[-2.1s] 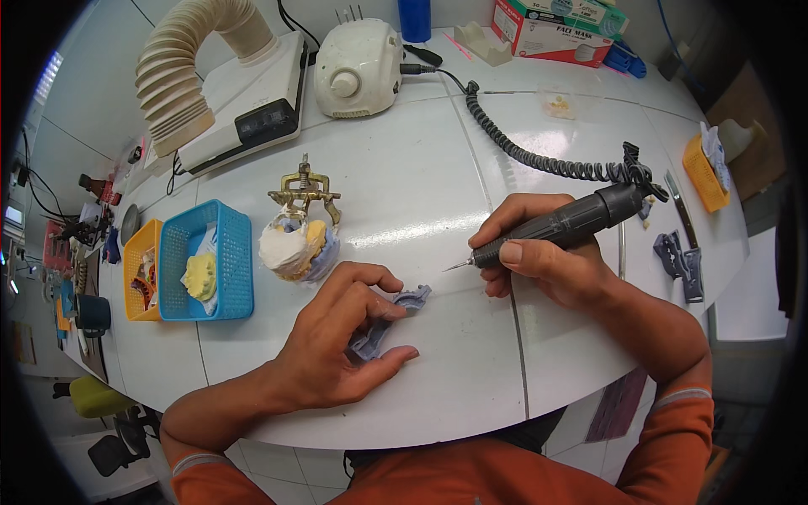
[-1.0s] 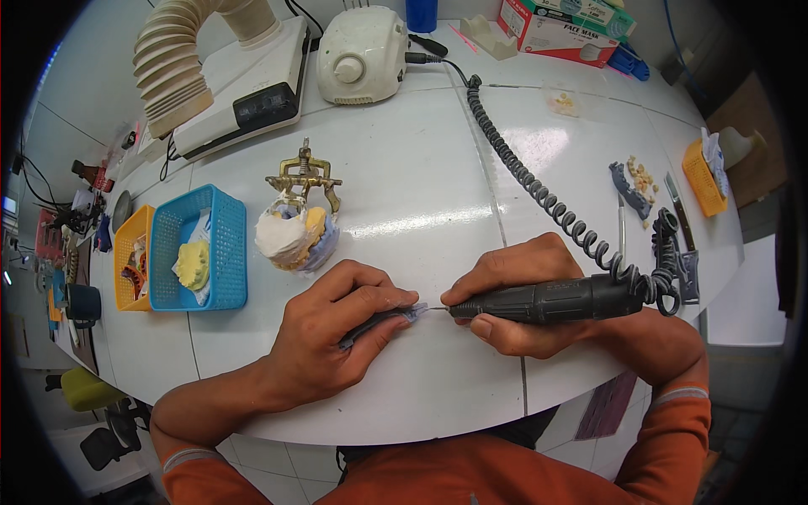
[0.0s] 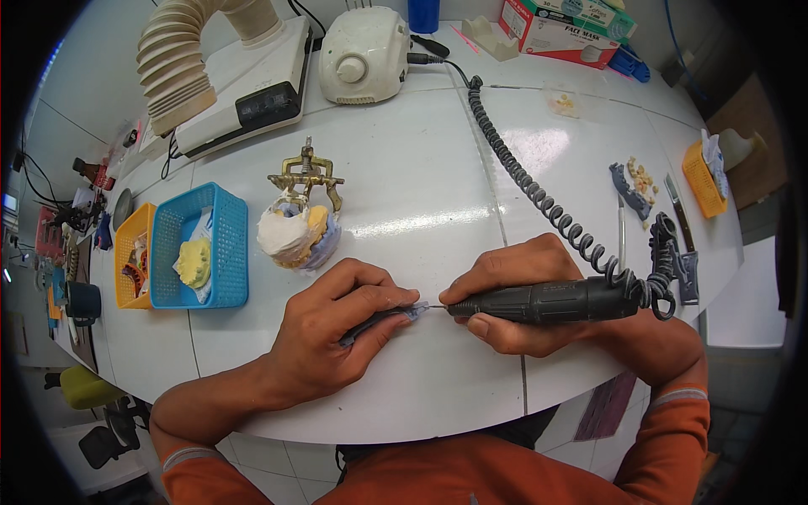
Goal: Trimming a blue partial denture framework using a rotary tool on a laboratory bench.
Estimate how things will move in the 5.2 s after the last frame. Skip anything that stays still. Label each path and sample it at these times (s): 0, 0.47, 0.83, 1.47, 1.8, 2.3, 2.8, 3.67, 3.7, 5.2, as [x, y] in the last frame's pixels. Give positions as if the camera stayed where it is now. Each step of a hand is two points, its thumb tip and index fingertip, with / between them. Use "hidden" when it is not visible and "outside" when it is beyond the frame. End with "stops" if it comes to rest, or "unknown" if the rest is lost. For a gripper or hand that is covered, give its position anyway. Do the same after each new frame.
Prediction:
blue partial denture framework: [381, 318] [381, 319] [381, 318] [383, 317] [382, 316] [382, 316] [383, 316] [382, 321] [384, 321] [398, 332]
black rotary handpiece with coiled cord: [542, 302] [541, 302] [542, 302] [543, 304] [546, 303] [542, 304] [543, 305] [560, 211] [562, 209] [564, 243]
left hand: [397, 324]/[410, 299] [398, 325]/[411, 300] [399, 324]/[409, 298] [399, 323]/[410, 297] [398, 324]/[408, 297] [398, 322]/[408, 299] [400, 320]/[411, 295] [392, 327]/[384, 295] [390, 326]/[378, 298] [401, 348]/[400, 321]
right hand: [477, 324]/[452, 297] [479, 325]/[455, 299] [481, 323]/[454, 299] [482, 322]/[454, 298] [484, 322]/[455, 297] [482, 324]/[453, 298] [482, 324]/[453, 298] [509, 224]/[469, 221] [508, 224]/[468, 220] [503, 271]/[474, 265]

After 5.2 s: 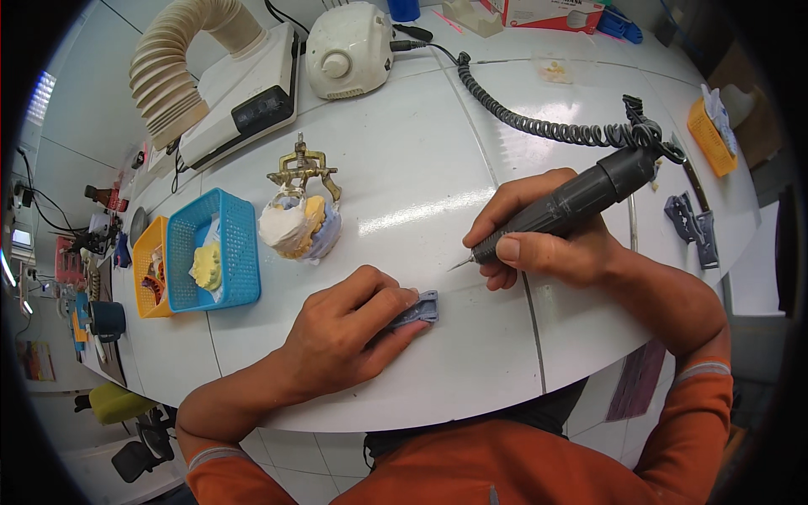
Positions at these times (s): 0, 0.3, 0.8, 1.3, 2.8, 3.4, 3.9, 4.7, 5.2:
black rotary handpiece with coiled cord: [564, 207] [557, 257] [553, 268] [553, 268] hidden [552, 267] [552, 266] [556, 261] [555, 257]
left hand: [414, 332]/[410, 304] [420, 338]/[413, 307] [424, 340]/[416, 308] [417, 346]/[404, 323] stops
right hand: [503, 241]/[476, 239] [488, 297]/[465, 278] [480, 302]/[461, 281] [486, 306]/[462, 284] unknown

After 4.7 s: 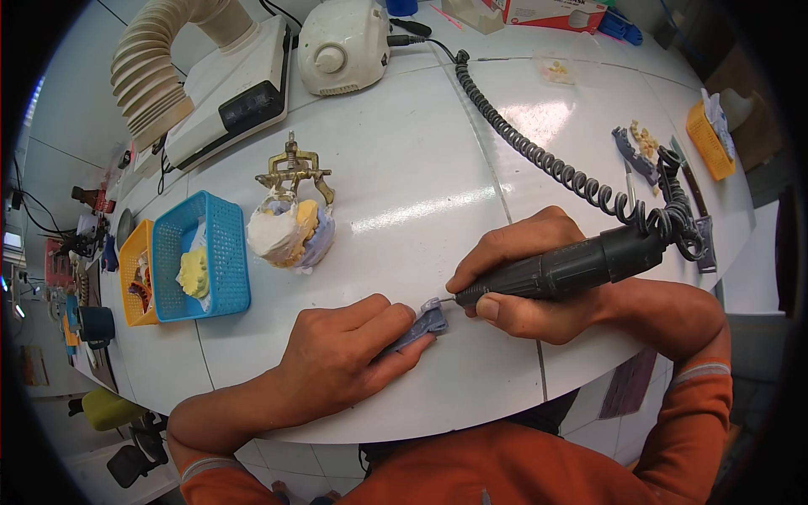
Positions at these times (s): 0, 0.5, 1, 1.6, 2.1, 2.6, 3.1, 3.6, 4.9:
left hand: [415, 347]/[403, 330] [421, 347]/[400, 332] [421, 347]/[400, 332] [419, 346]/[404, 308] [416, 343]/[415, 302] stops

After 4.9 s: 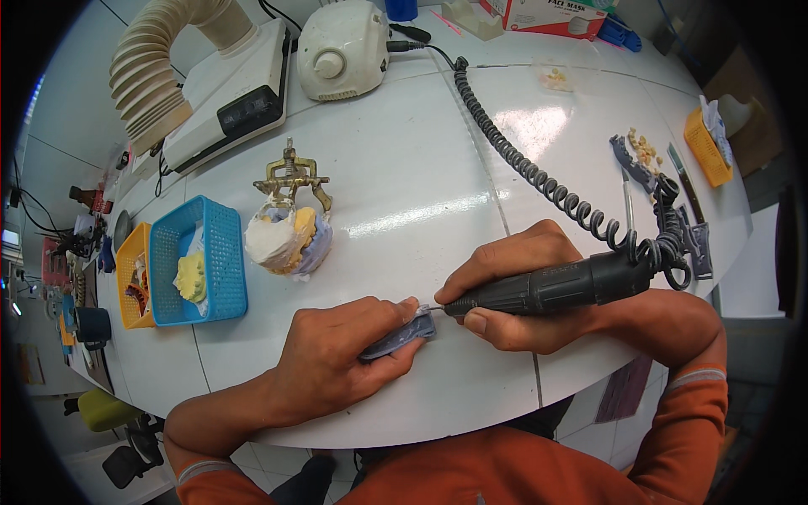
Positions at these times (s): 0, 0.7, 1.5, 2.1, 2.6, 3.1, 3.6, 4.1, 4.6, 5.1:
blue partial denture framework: [401, 337] [404, 336] [404, 338] [405, 336] [422, 333] [407, 336] [407, 337] [405, 336] [374, 294] [393, 291]
black rotary handpiece with coiled cord: [548, 287] [549, 283] [551, 283] [550, 285] [563, 286] [554, 287] [554, 288] [553, 286] [562, 190] [558, 188]
left hand: [414, 350]/[411, 311] [413, 352]/[416, 307] [413, 353]/[415, 309] [414, 350]/[419, 309] [422, 349]/[429, 303] [415, 349]/[416, 309] [417, 350]/[418, 311] [417, 349]/[418, 310] [406, 326]/[378, 254] [366, 316]/[395, 282]
right hand: [482, 321]/[454, 299] [485, 318]/[457, 298] [482, 320]/[455, 296] [484, 322]/[453, 298] [496, 318]/[469, 296] [481, 319]/[458, 298] [477, 322]/[457, 300] [478, 321]/[456, 298] [522, 206]/[471, 207] [514, 202]/[468, 205]

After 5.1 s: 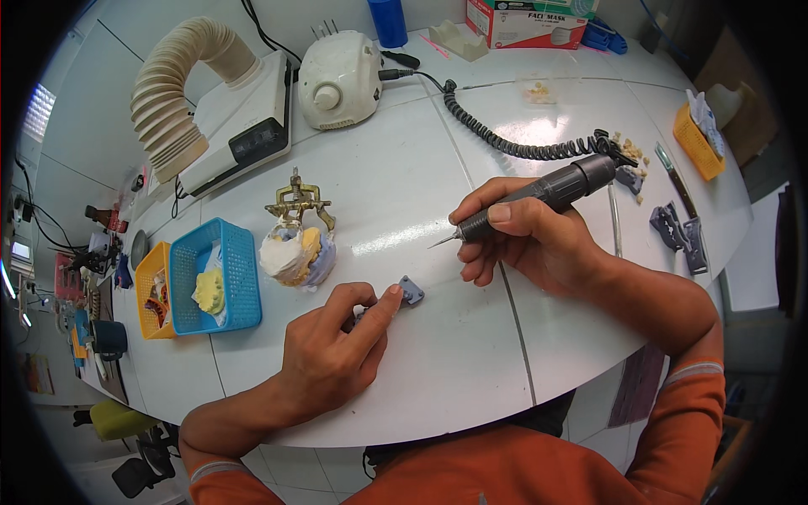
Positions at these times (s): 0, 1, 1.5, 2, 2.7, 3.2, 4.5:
blue partial denture framework: [394, 299] [397, 321] [400, 327] [398, 331] [402, 331] stops
black rotary handpiece with coiled cord: [538, 197] [542, 213] [541, 273] [538, 284] [532, 295] stops
left hand: [370, 323]/[395, 291] [410, 334]/[395, 302] [416, 345]/[397, 312] [415, 342]/[406, 307] [415, 345]/[409, 313] stops
right hand: [495, 213]/[456, 218] [493, 238]/[458, 240] [483, 306]/[452, 287] [476, 317]/[447, 292] [472, 323]/[443, 299] stops

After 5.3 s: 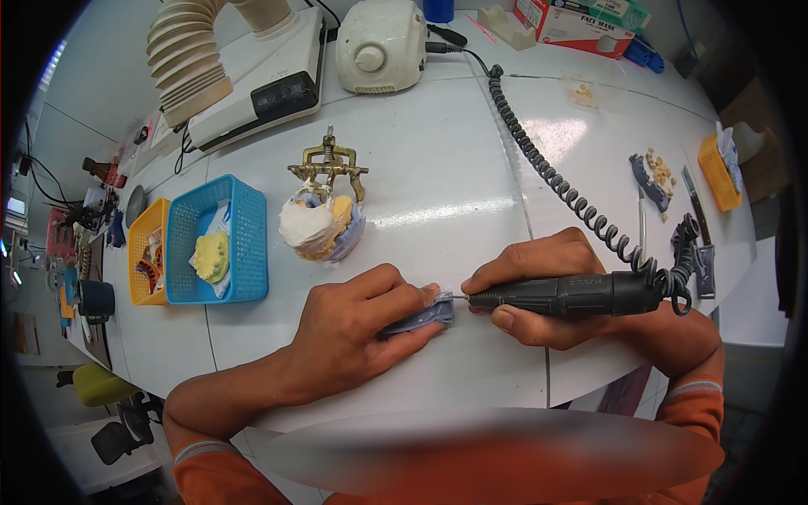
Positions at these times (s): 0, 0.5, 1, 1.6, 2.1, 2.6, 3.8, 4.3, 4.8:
blue partial denture framework: [420, 318] [414, 275] [406, 255] [401, 283] [416, 299] [418, 315] [419, 311] [420, 313] [418, 323]
black rotary handpiece with coiled cord: [566, 294] [582, 206] [571, 195] [581, 201] [582, 247] [573, 281] [587, 256] [586, 264] [581, 283]
left hand: [422, 333]/[428, 293] [415, 305]/[431, 255] [368, 289]/[419, 252] [396, 297]/[397, 271] [417, 314]/[416, 285] [425, 329]/[421, 301] [421, 329]/[423, 297] [429, 338]/[433, 287] [414, 344]/[445, 283]
right hand: [503, 316]/[477, 289] [532, 218]/[488, 212] [519, 208]/[474, 201] [532, 210]/[486, 201] [518, 267]/[489, 251] [507, 303]/[482, 274] [524, 285]/[496, 259] [521, 293]/[493, 264] [518, 313]/[489, 283]

